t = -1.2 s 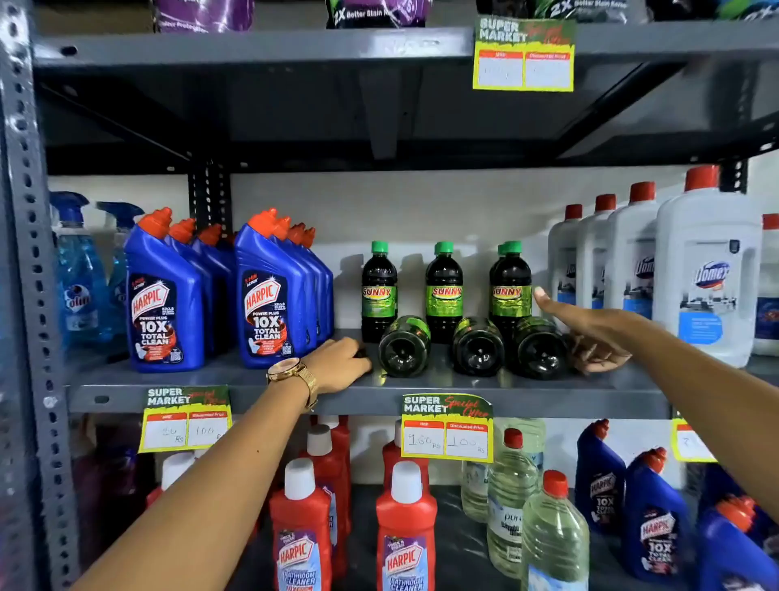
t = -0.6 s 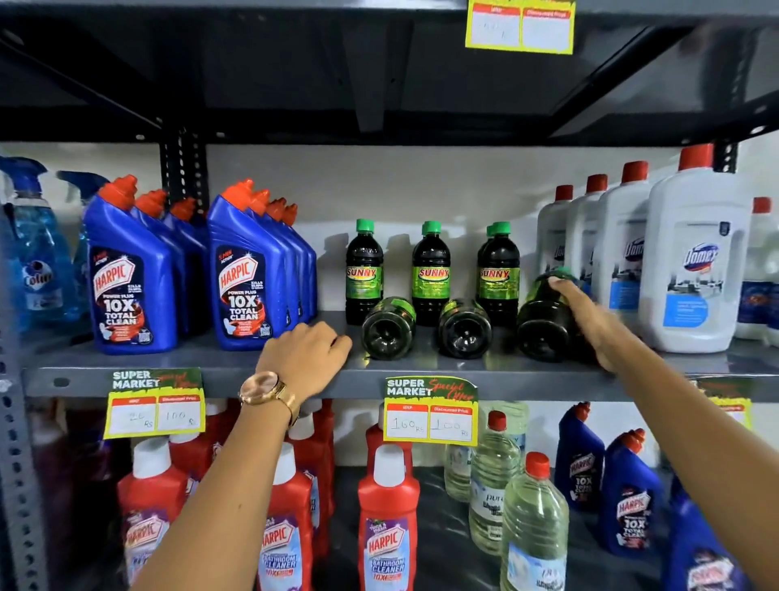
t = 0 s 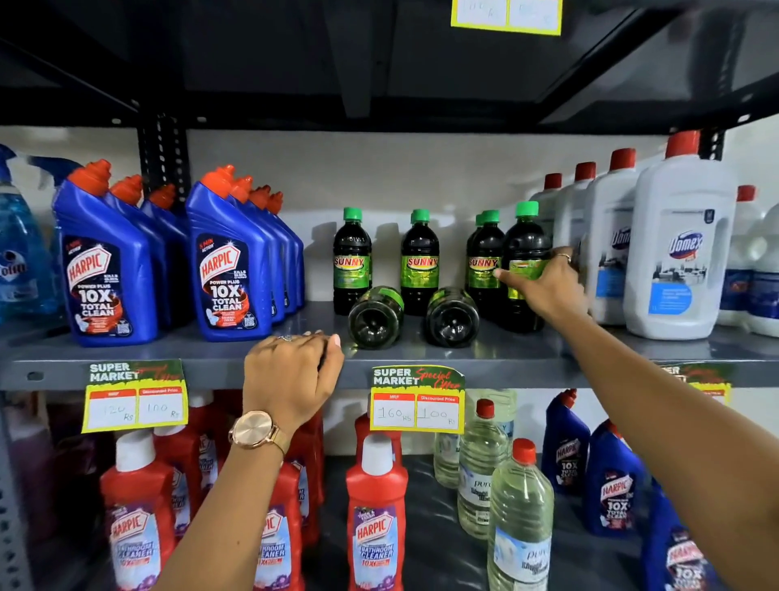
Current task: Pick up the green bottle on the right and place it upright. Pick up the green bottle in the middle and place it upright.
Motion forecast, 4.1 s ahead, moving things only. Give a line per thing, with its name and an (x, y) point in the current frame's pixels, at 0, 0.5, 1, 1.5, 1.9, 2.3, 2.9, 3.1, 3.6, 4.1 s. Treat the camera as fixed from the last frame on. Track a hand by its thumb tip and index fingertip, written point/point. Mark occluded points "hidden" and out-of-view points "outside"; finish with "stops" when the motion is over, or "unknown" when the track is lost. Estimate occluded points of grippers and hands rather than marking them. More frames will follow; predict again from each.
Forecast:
dark Sunny bottle with green cap: (525, 271) (523, 268) (504, 269) stops
dark Sunny bottle with green cap: (452, 318) (452, 318) (452, 318) (452, 318) (452, 316) (439, 271) (437, 268) (434, 268) stops
right hand: (495, 270)/(553, 261) (496, 290)/(526, 286) (487, 307)/(506, 289) (455, 251)/(477, 296) (436, 283)/(451, 310) (406, 282)/(460, 265) (419, 301)/(441, 291) (408, 303)/(451, 285) (403, 298)/(458, 278) (349, 279)/(395, 322)

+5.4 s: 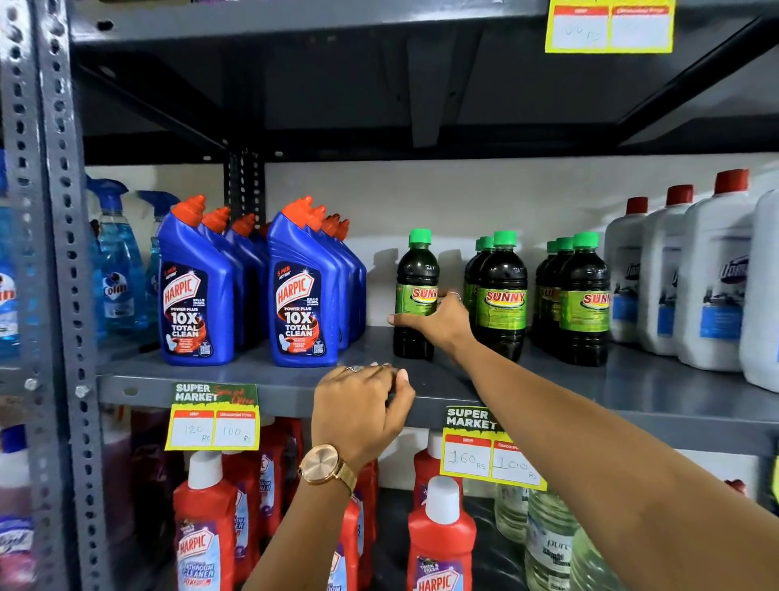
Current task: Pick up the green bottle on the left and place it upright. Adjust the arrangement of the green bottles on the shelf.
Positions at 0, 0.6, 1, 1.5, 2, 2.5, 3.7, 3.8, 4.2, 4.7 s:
left hand: (399, 371)/(387, 402) (398, 370)/(386, 403) (401, 373)/(387, 406) (437, 341)/(391, 315) (439, 346)/(404, 329) (439, 348)/(409, 330) (439, 355)/(385, 313) (438, 355)/(386, 315) (433, 348)/(384, 314) (432, 350)/(388, 318)
right hand: (389, 319)/(428, 305) (390, 322)/(430, 301) (390, 323)/(435, 301) (495, 317)/(537, 295) (469, 336)/(505, 318) (477, 339)/(491, 319) (546, 339)/(591, 323) (540, 338)/(595, 320) (549, 338)/(592, 326) (552, 340)/(585, 328)

